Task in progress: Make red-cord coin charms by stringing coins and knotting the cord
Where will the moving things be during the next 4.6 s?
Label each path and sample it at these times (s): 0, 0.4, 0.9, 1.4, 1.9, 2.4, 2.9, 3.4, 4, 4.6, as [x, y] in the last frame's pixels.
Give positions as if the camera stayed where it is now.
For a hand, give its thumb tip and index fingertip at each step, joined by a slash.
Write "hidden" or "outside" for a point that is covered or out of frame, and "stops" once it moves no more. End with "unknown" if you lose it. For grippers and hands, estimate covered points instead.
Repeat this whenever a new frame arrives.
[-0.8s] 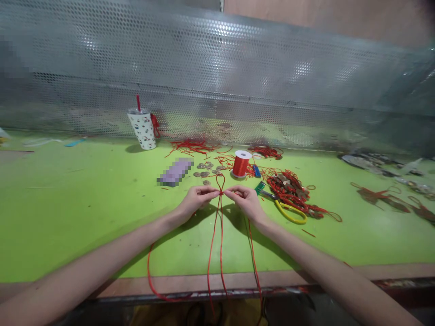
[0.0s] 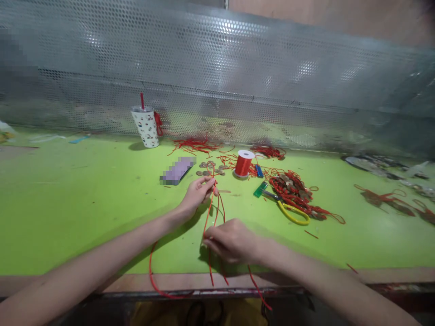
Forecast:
knotted red cord with loop: [215, 189] [218, 188] [222, 192] [223, 192] [233, 190] [228, 188] [223, 191] [221, 192] [221, 190] [220, 194]
left hand: [219, 179]/[215, 186] [223, 183]/[217, 189] [227, 193]/[222, 195] [226, 191]/[222, 194] [227, 201]/[227, 196] [226, 190]/[224, 188] [227, 192]/[225, 194] [226, 192]/[221, 196] [224, 192]/[219, 196] [226, 196]/[220, 201]
right hand: [205, 243]/[208, 248] [224, 201]/[223, 199] [218, 201]/[220, 200] [219, 196]/[221, 208] [233, 181]/[230, 191] [229, 185]/[226, 196] [221, 196]/[217, 204] [224, 193]/[225, 187] [226, 192]/[227, 188] [223, 200]/[223, 201]

